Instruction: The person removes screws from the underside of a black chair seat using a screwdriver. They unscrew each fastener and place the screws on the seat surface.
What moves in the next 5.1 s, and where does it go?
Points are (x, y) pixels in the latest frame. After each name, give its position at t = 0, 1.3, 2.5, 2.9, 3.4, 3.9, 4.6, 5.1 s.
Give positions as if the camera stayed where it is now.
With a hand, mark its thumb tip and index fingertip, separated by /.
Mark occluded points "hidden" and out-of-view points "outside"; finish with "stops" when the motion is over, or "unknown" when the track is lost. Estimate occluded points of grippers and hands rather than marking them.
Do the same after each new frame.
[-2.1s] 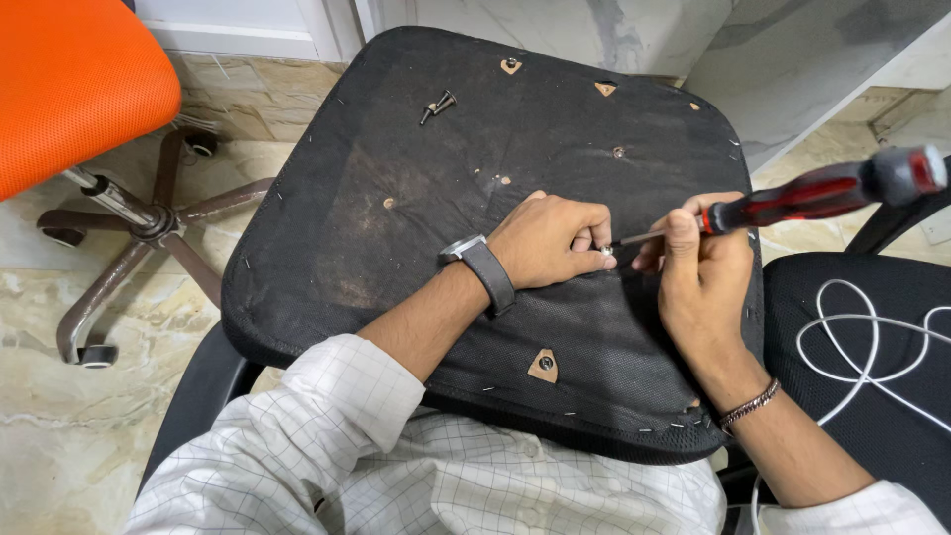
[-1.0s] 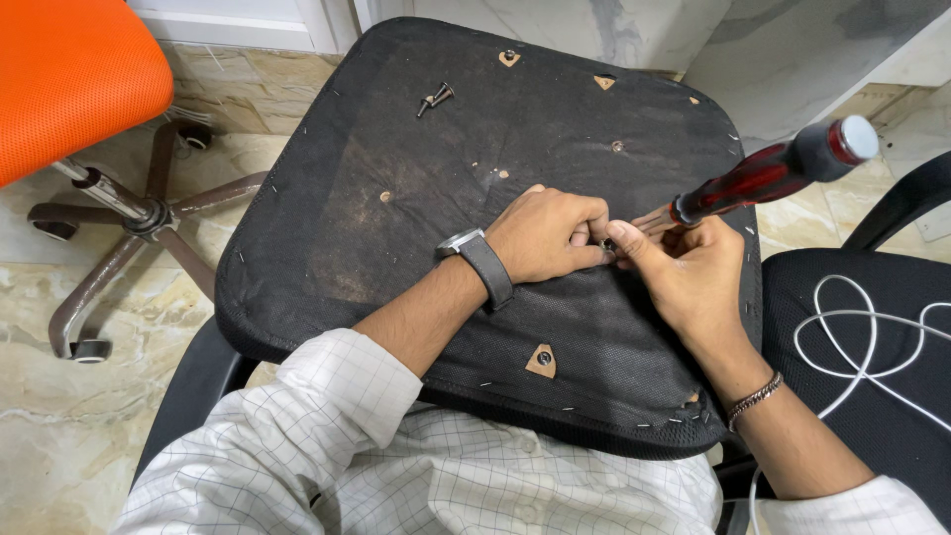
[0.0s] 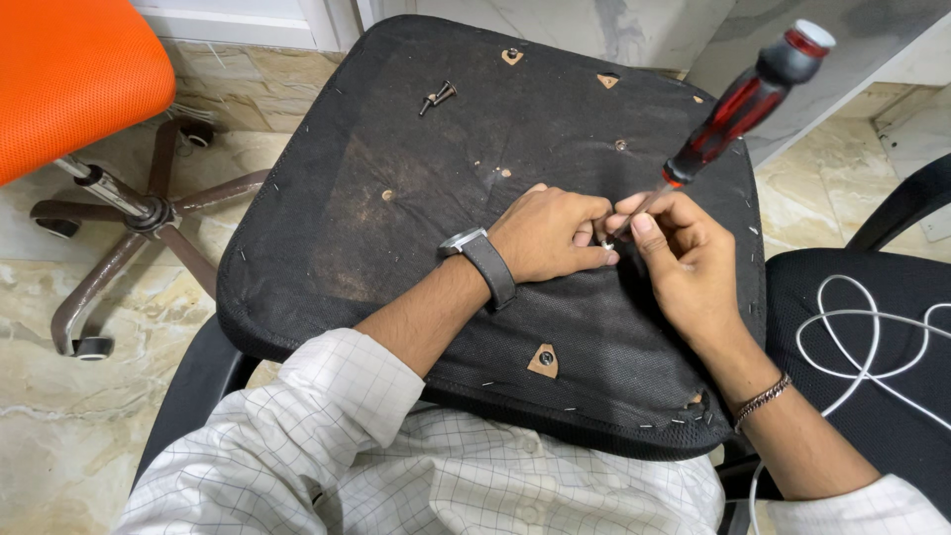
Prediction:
red and black screwdriver: (710, 141) (728, 164) (715, 148) (743, 164) (737, 152) (739, 155) (741, 172) (716, 159)
left hand: (613, 261)/(591, 246) (614, 258)/(620, 224) (615, 260)/(593, 244) (614, 260)/(596, 245) (615, 257)/(592, 242) (616, 258)/(592, 238) (615, 258)/(592, 243) (615, 260)/(588, 245)
right hand: (637, 216)/(627, 215) (639, 221)/(634, 210) (636, 220)/(631, 222) (638, 216)/(636, 213) (642, 214)/(646, 203) (649, 214)/(631, 213) (638, 221)/(641, 227) (627, 220)/(635, 216)

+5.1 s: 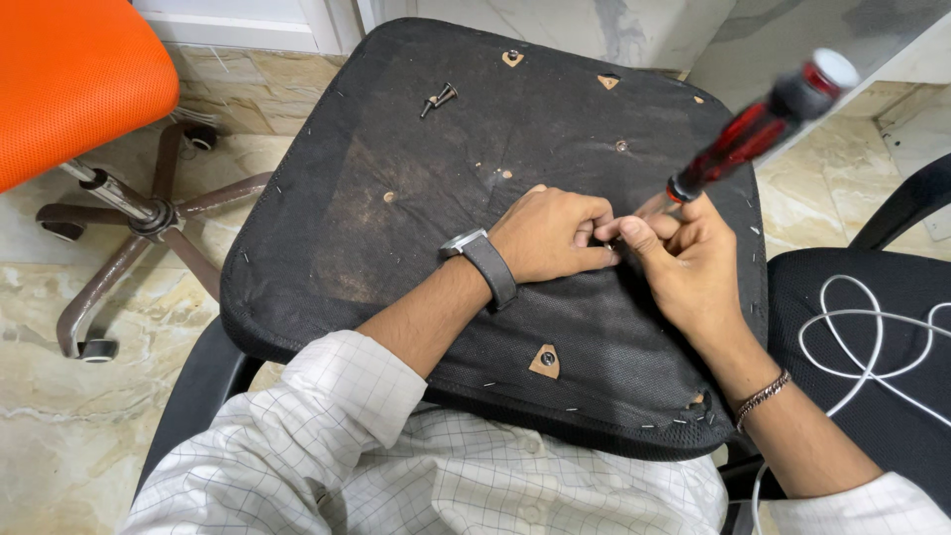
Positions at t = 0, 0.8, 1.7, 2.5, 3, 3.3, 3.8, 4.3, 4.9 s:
red and black screwdriver: (718, 160) (735, 162) (753, 172) (727, 164) (726, 162) (718, 164) (666, 175) (670, 176) (676, 173)
left hand: (616, 261)/(590, 247) (614, 260)/(589, 249) (635, 263)/(584, 252) (619, 265)/(605, 240) (629, 253)/(609, 237) (636, 268)/(586, 253) (625, 251)/(620, 228) (631, 267)/(600, 241) (623, 258)/(595, 249)
right hand: (629, 222)/(637, 218) (633, 215)/(630, 220) (704, 187)/(672, 215) (683, 194)/(686, 209) (682, 192)/(679, 209) (676, 192)/(675, 211) (639, 212)/(645, 224) (642, 214)/(652, 224) (646, 212)/(654, 223)

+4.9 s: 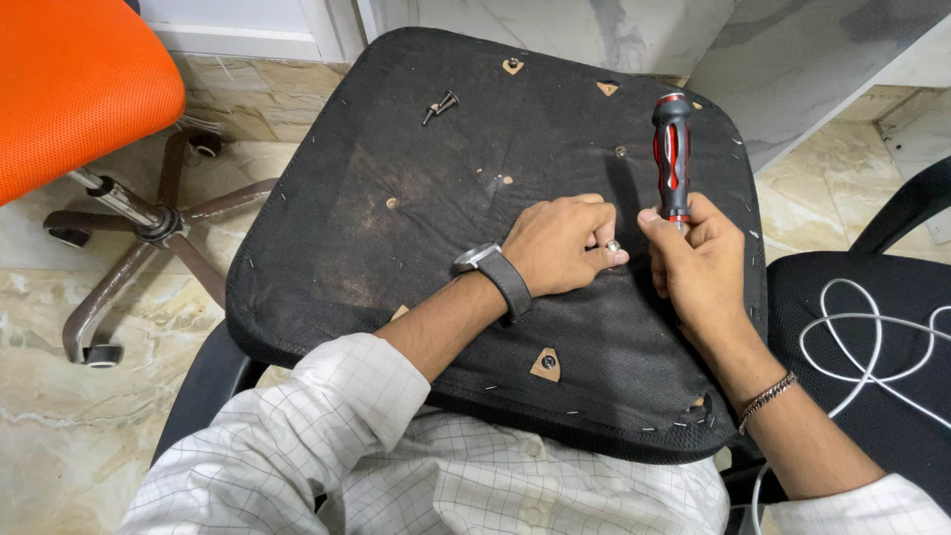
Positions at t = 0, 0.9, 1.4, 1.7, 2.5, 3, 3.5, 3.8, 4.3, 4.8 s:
left hand: (621, 260)/(593, 252) (618, 256)/(601, 252) (613, 261)/(616, 243) (613, 256)/(613, 250) (615, 266)/(594, 239) (614, 258)/(586, 249) (631, 277)/(576, 257) (613, 260)/(603, 245) (627, 263)/(578, 256) (631, 255)/(592, 251)

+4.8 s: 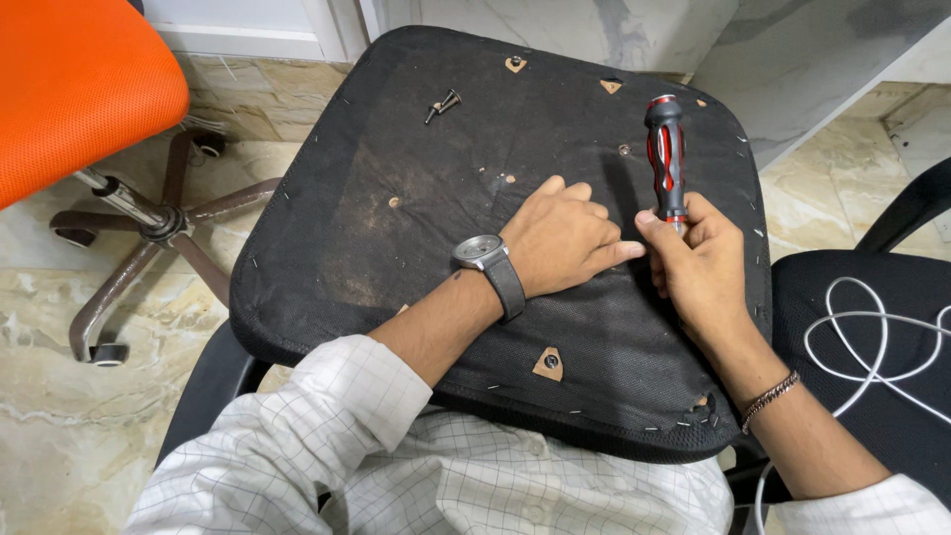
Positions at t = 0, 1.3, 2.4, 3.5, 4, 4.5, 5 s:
left hand: (634, 256)/(595, 252) (636, 254)/(619, 229) (619, 253)/(607, 242) (620, 254)/(625, 249) (622, 259)/(615, 249) (621, 255)/(614, 245) (637, 244)/(607, 231)

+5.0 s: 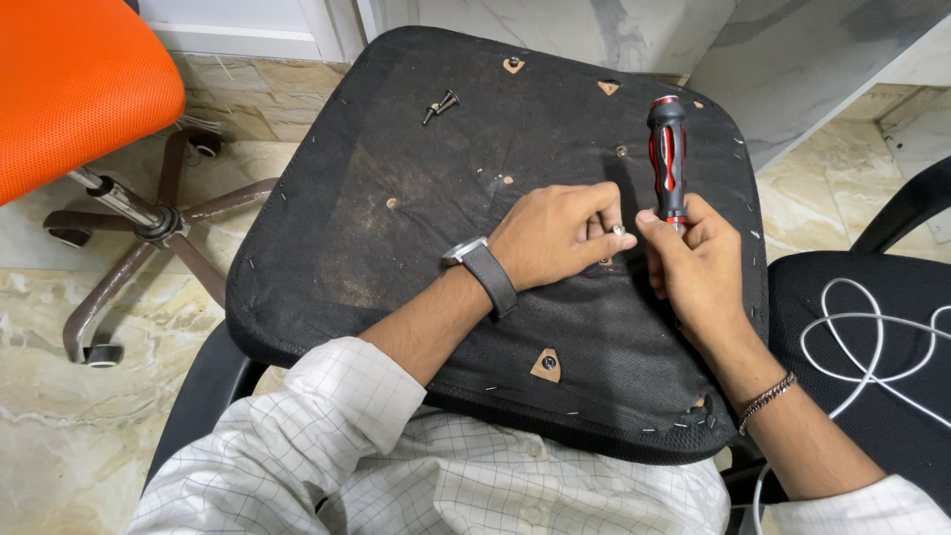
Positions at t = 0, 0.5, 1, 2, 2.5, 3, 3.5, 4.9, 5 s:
red and black screwdriver: (669, 177) (671, 178) (675, 178) (674, 195) (741, 144) (739, 119) (749, 104) (712, 290) (699, 311)
black chair seat: (501, 245) (501, 245) (501, 245) (500, 250) (502, 244) (504, 247) (502, 256) (463, 249) (457, 250)
long silver screw: (618, 230) (574, 212) (500, 210) (434, 154) stops
left hand: (632, 245)/(602, 232) (581, 218)/(554, 217) (509, 227)/(482, 232) (371, 326)/(338, 268) (384, 311)/(394, 271) (369, 295)/(377, 260) (356, 285)/(351, 256) (329, 120)/(269, 74) (326, 120)/(275, 76)
right hand: (644, 215)/(649, 225) (643, 214)/(654, 231) (647, 215)/(658, 230) (665, 235)/(695, 225) (722, 175)/(741, 174) (723, 151)/(752, 141) (747, 142)/(762, 117) (714, 348)/(744, 344) (708, 377)/(743, 363)

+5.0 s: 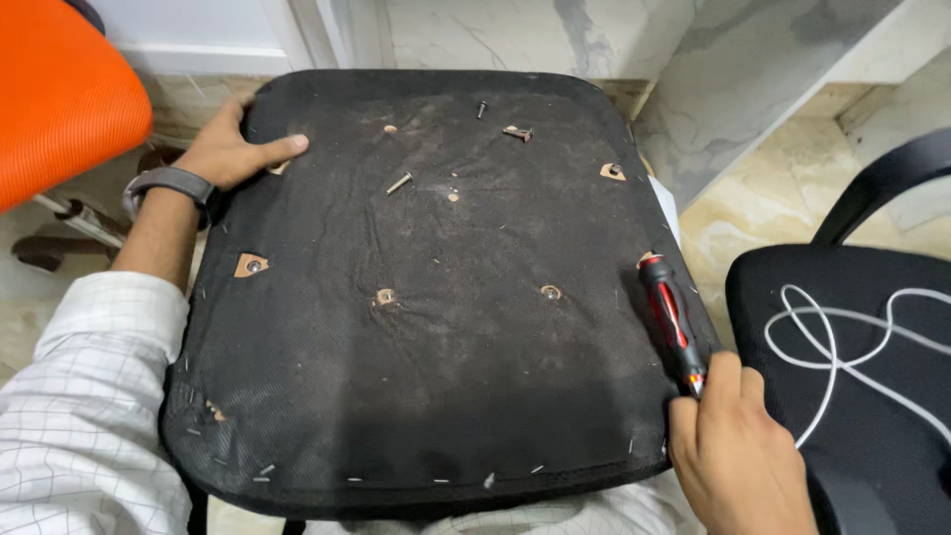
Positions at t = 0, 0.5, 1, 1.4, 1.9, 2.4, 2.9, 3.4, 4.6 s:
red and black screwdriver: (675, 330) (629, 279) (619, 213) (684, 182) (668, 196) (649, 209) (631, 209) (615, 217) (650, 195)
black chair seat: (435, 275) (455, 286) stops
left hand: (300, 149)/(248, 106) (418, 206)/(402, 161) (546, 344)/(548, 293) (552, 322)/(560, 293) (567, 301)/(558, 289) (564, 300)/(559, 288) (564, 298)/(553, 287) (568, 298)/(549, 282) (569, 302)/(551, 293)
right hand: (687, 396)/(719, 381) (649, 325)/(669, 344) (635, 263)/(646, 298) (638, 219)/(626, 247) (592, 250)/(593, 255) (579, 257)/(586, 267) (571, 270)/(581, 272) (566, 274)/(579, 250) (585, 257)/(598, 261)

